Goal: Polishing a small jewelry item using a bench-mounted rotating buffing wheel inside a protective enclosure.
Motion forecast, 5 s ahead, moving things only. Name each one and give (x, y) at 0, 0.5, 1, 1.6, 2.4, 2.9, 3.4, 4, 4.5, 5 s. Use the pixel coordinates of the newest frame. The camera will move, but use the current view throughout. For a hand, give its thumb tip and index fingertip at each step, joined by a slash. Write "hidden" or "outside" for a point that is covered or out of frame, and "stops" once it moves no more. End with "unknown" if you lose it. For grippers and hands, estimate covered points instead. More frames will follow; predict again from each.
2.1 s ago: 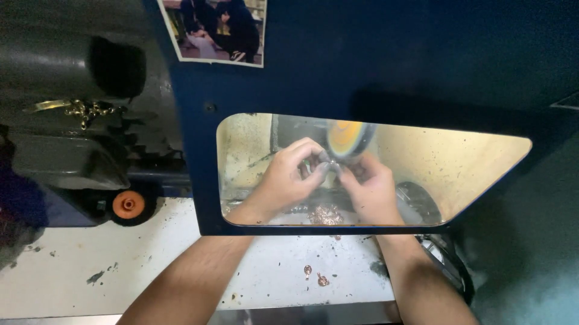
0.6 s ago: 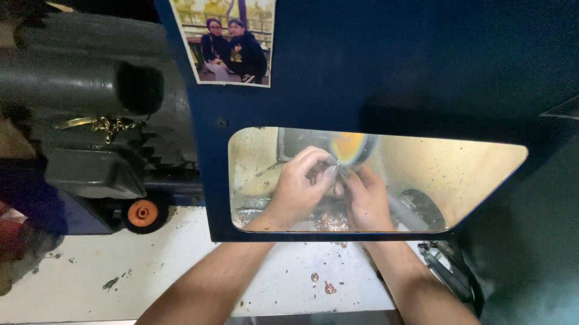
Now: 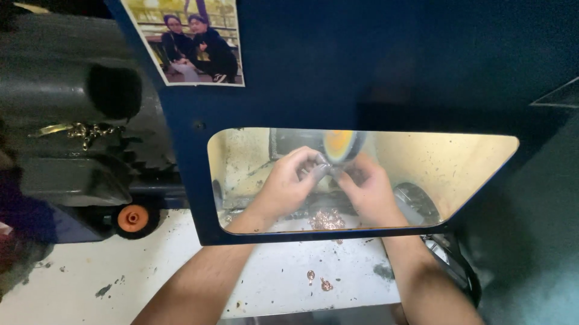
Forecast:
left hand: (325, 168)/(327, 164) (328, 162)/(333, 157) (328, 163)/(331, 157) (329, 170)/(331, 168) (335, 163)/(339, 163) (333, 168)/(336, 158) (335, 171)/(335, 165) (336, 164)/(341, 158) (330, 166)/(333, 159) (331, 166)/(329, 161)
right hand: (334, 171)/(332, 160) (334, 171)/(333, 163) (333, 171)/(334, 174) (331, 180)/(329, 171) (339, 167)/(347, 168) (340, 172)/(335, 162) (347, 168)/(344, 163) (344, 160)/(340, 154) (341, 157)/(337, 146) (345, 170)/(335, 168)

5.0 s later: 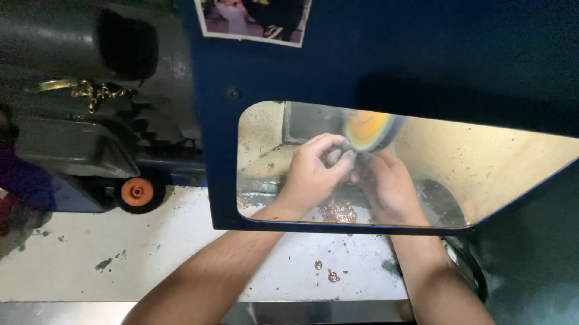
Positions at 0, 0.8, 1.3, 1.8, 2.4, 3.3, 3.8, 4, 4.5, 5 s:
small rose-gold jewelry piece: (356, 153) (353, 163) (350, 164) (349, 160) (346, 160) (356, 153) (357, 151) (363, 165) (356, 152) (356, 161)
left hand: (353, 154)/(352, 149) (349, 167)/(356, 166) (346, 165)/(355, 168) (345, 164)/(353, 166) (337, 159)/(344, 159) (353, 154)/(353, 148) (353, 151)/(353, 145) (363, 166)/(363, 159) (351, 154)/(350, 145) (355, 166)/(350, 150)
right hand: (365, 160)/(354, 157) (358, 172)/(356, 169) (353, 175)/(351, 170) (341, 175)/(344, 163) (343, 168)/(348, 162) (353, 158)/(353, 161) (358, 151)/(359, 155) (365, 168)/(365, 167) (354, 152)/(350, 154) (353, 173)/(349, 171)

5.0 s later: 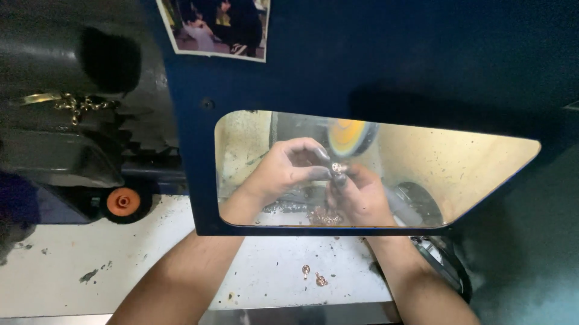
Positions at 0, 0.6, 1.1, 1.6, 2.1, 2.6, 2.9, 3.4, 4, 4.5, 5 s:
left hand: (336, 172)/(331, 157) (333, 169)/(330, 154) (331, 160)/(332, 150) (326, 178)/(330, 146) (328, 168)/(332, 160) (329, 167)/(332, 158) (331, 170)/(338, 158) (330, 164)/(331, 155) (334, 163)/(332, 154) stops
right hand: (336, 179)/(332, 178) (333, 173)/(333, 175) (338, 162)/(343, 169) (327, 172)/(331, 165) (326, 169)/(331, 168) (331, 165)/(334, 176) (332, 167)/(333, 177) (327, 172)/(329, 163) (337, 164)/(328, 166) (340, 165)/(334, 171) (339, 161)/(335, 167)

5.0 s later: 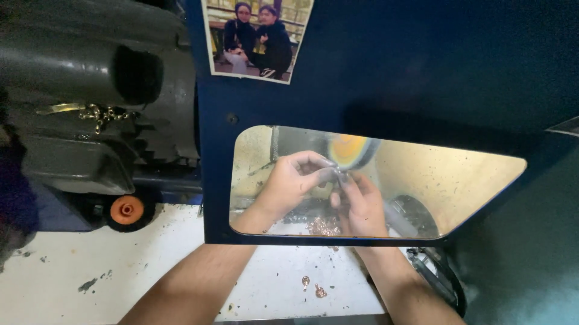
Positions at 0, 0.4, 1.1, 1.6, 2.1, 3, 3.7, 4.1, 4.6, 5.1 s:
right hand: (338, 171)/(334, 177) (343, 177)/(342, 177) (330, 176)/(338, 174) (332, 177)/(329, 169) (327, 184)/(327, 174) (335, 169)/(335, 163) (338, 176)/(340, 175) (334, 182)/(335, 184) (330, 185)/(329, 182) (323, 179)/(330, 171)

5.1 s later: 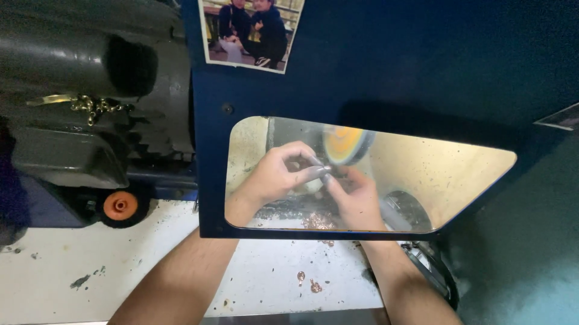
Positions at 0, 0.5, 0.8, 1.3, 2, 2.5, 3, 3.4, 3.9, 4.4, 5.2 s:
left hand: (325, 172)/(322, 164) (329, 166)/(329, 159) (329, 163)/(329, 158) (332, 166)/(330, 161) (328, 182)/(333, 165) (324, 169)/(328, 163) (325, 160)/(327, 153) (326, 163)/(328, 154) (330, 172)/(333, 163) (331, 164)/(331, 156) (329, 171)/(328, 173)
right hand: (320, 175)/(327, 167) (335, 171)/(332, 170) (333, 168)/(331, 168) (328, 167)/(326, 172) (330, 172)/(326, 185) (331, 173)/(327, 181) (332, 165)/(329, 176) (333, 168)/(332, 177) (336, 175)/(333, 177) (333, 167)/(336, 175) (339, 220)/(338, 218)

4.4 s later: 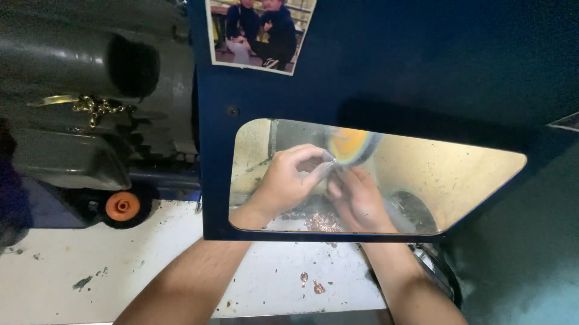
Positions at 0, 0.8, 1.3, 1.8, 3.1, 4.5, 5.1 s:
small rose-gold jewelry piece: (319, 289) (319, 289) (319, 289) (321, 287) (332, 181) (312, 145) (315, 145)
left hand: (334, 164)/(335, 156) (332, 172)/(332, 174) (318, 214)/(333, 196) (324, 212)/(333, 196) (322, 182)/(333, 173) (308, 152)/(307, 139) (312, 148)/(308, 135)
right hand: (335, 167)/(339, 175) (342, 221)/(340, 218) (344, 228)/(341, 232) (325, 288)/(331, 273) (331, 182)/(331, 179) (347, 191)/(338, 159) (325, 180)/(341, 163)

